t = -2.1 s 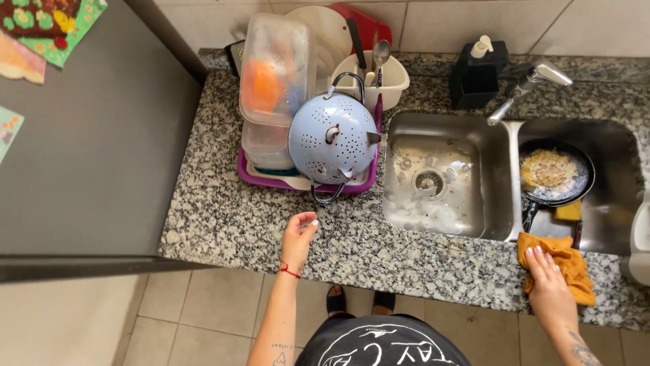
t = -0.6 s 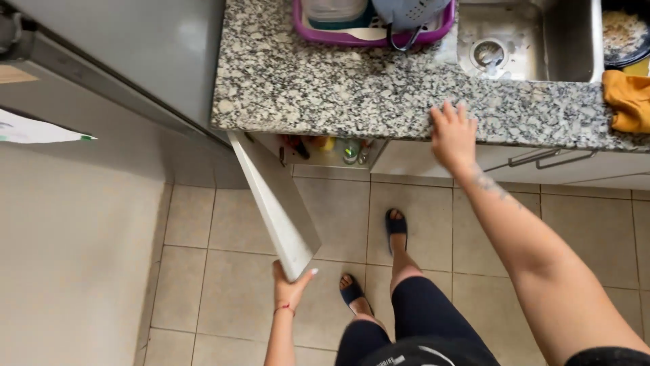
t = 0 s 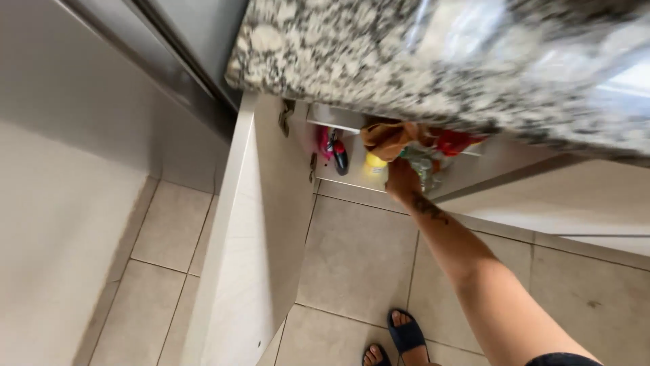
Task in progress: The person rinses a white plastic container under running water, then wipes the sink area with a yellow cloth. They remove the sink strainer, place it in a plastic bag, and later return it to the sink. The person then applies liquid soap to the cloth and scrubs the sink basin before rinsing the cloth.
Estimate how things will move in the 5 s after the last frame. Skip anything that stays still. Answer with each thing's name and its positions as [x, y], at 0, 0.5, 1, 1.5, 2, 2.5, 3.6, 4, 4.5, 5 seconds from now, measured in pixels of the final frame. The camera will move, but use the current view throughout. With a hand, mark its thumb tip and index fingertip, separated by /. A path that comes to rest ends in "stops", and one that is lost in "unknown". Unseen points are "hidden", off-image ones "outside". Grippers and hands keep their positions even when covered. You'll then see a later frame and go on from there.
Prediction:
white cabinet door: [254, 239] [254, 239] [334, 222] [436, 208] hidden hidden hidden hidden hidden hidden
yellow cleaner bottle: [375, 163] [373, 185] outside hidden outside outside hidden outside outside outside
blue bottle cap: hidden hidden outside hidden hidden hidden outside [622, 93] outside hidden
right hand: [388, 185]/[392, 167] [378, 200]/[377, 179] outside unknown

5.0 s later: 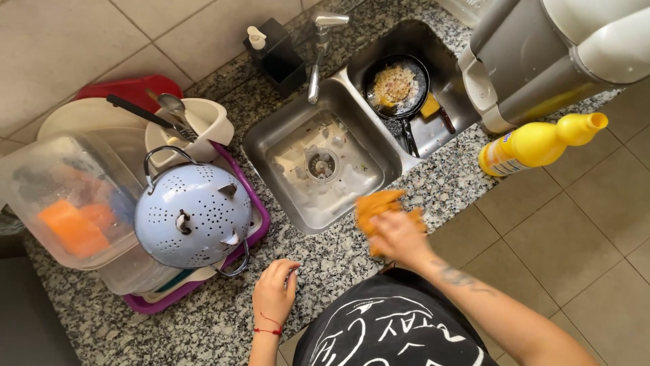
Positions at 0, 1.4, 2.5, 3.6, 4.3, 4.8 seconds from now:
orange-yellow cloth: [384, 216] [440, 175] [433, 170] stops
metal sink strainer: [321, 165] [321, 165] [316, 173] [303, 200] [305, 200] [300, 191]
left hand: [293, 273]/[300, 266] [323, 221]/[324, 221] [319, 220]/[322, 220] [289, 199]/[292, 196] [293, 199]/[295, 193] [283, 192]/[288, 187]
right hand: [369, 239]/[368, 222] [407, 176]/[413, 153] [323, 169]/[324, 170] [344, 171]/[332, 149] [329, 166]/[318, 166] [305, 148]/[298, 146]

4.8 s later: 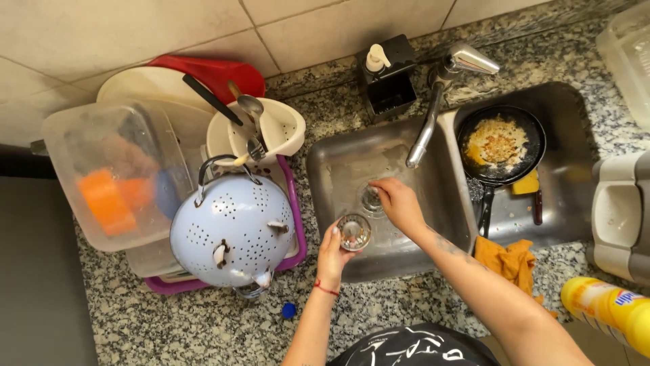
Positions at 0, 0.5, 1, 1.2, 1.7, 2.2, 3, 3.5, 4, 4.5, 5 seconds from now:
metal sink strainer: [352, 232] [375, 246] [418, 275] [466, 302] [557, 346] outside outside hidden hidden hidden hidden
left hand: [335, 229]/[340, 220] [353, 231]/[361, 219] [389, 246]/[398, 235] [444, 265]/[450, 254] [492, 304]/[493, 283] outside outside outside outside outside outside
right hand: [377, 189]/[370, 183] [386, 244]/[373, 238] [423, 278]/[424, 260] [450, 287]/[455, 280] [558, 325]/[548, 326] outside outside outside outside outside outside

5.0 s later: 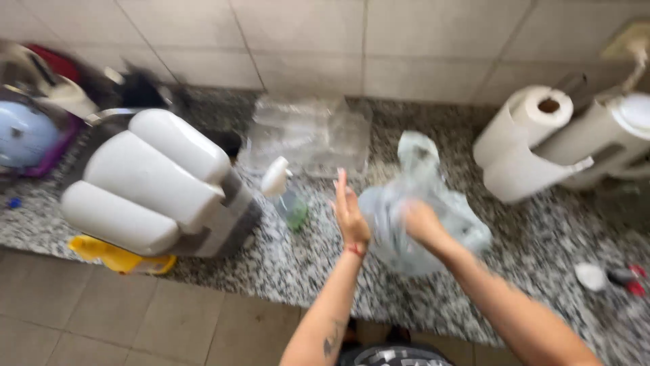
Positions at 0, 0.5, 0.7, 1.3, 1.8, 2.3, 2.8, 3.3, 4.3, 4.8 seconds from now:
metal sink strainer: hidden [399, 228] [434, 209] [431, 216] [418, 211] [427, 207] [428, 212] [429, 206] [424, 212] [454, 215]
translucent plastic bag: [421, 216] [430, 211] [432, 207] [442, 213] [438, 216] [438, 214] [440, 220] [436, 216] [437, 219] [428, 215]
left hand: [347, 189]/[343, 172] [361, 184]/[358, 168] [379, 187]/[374, 174] [406, 194]/[411, 190] [418, 204]/[414, 187] [407, 196]/[411, 181] [419, 212]/[417, 192] [403, 201]/[403, 186] [411, 211]/[412, 190] [409, 185]/[423, 158]
right hand: [397, 210]/[401, 209] [401, 236]/[401, 246] [443, 210]/[439, 206] [448, 222]/[437, 218] [425, 216]/[414, 212] [448, 215]/[432, 208] [445, 211]/[429, 203] [445, 215]/[435, 219] [428, 214]/[415, 207] [467, 217]/[466, 218]

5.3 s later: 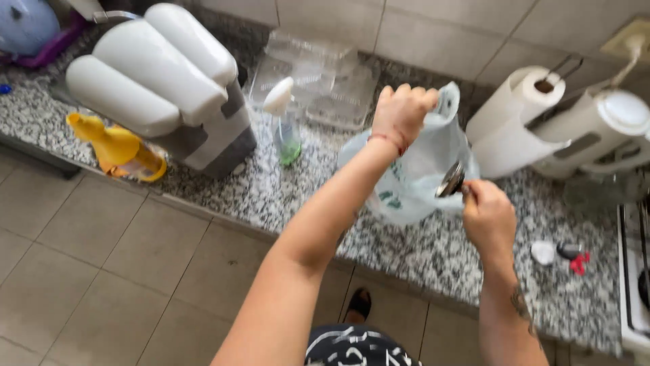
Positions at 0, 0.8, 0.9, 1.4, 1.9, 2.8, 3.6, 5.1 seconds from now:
metal sink strainer: [450, 180] [81, 219] [47, 212] outside [47, 102] [130, 43] [120, 58] [131, 87]
translucent plastic bag: [411, 168] [210, 215] hidden hidden hidden hidden hidden hidden
chrome faucet lever: hidden hidden hidden [179, 4] [179, 4] outside [188, 3] [188, 3]
left hand: [417, 123]/[429, 102] [65, 305]/[65, 283] [28, 304]/[32, 282] outside [32, 93]/[50, 95] [121, 35]/[134, 35] [112, 52]/[121, 44] [142, 83]/[141, 68]
right hand: [465, 186]/[463, 189] [84, 233]/[85, 235] [51, 224]/[51, 226] [9, 164]/outside [52, 84]/[48, 70] outside [131, 55]/[132, 57] [139, 85]/[142, 83]

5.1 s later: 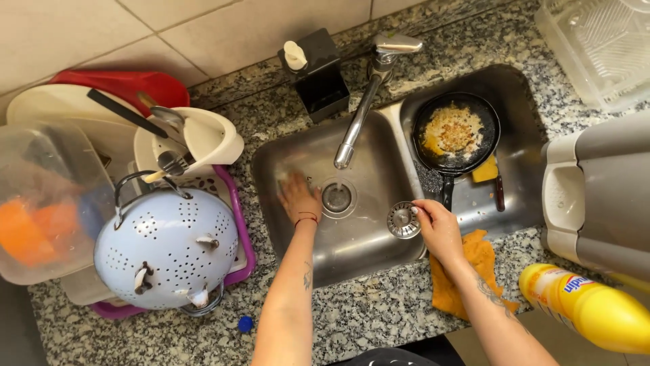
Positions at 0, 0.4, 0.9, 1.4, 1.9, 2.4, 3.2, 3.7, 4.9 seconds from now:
metal sink strainer: [404, 220] [405, 219] [405, 221] [405, 223] [407, 225] [407, 226] [404, 227] [392, 215] [335, 198]
left hand: [317, 190]/[298, 174] [356, 236]/[362, 205] [339, 217]/[339, 208] [342, 219]/[343, 209] [335, 219]/[340, 208] [334, 218]/[341, 208] [340, 191]/[338, 196] [332, 196]/[333, 193] [333, 268]/[334, 270]
right hand: [417, 210]/[412, 204] [418, 209]/[413, 204] [417, 211]/[413, 206] [418, 212]/[414, 208] [418, 213]/[414, 208] [418, 214]/[413, 209] [414, 216]/[409, 210] [403, 206]/[398, 200] [355, 201]/[355, 195]

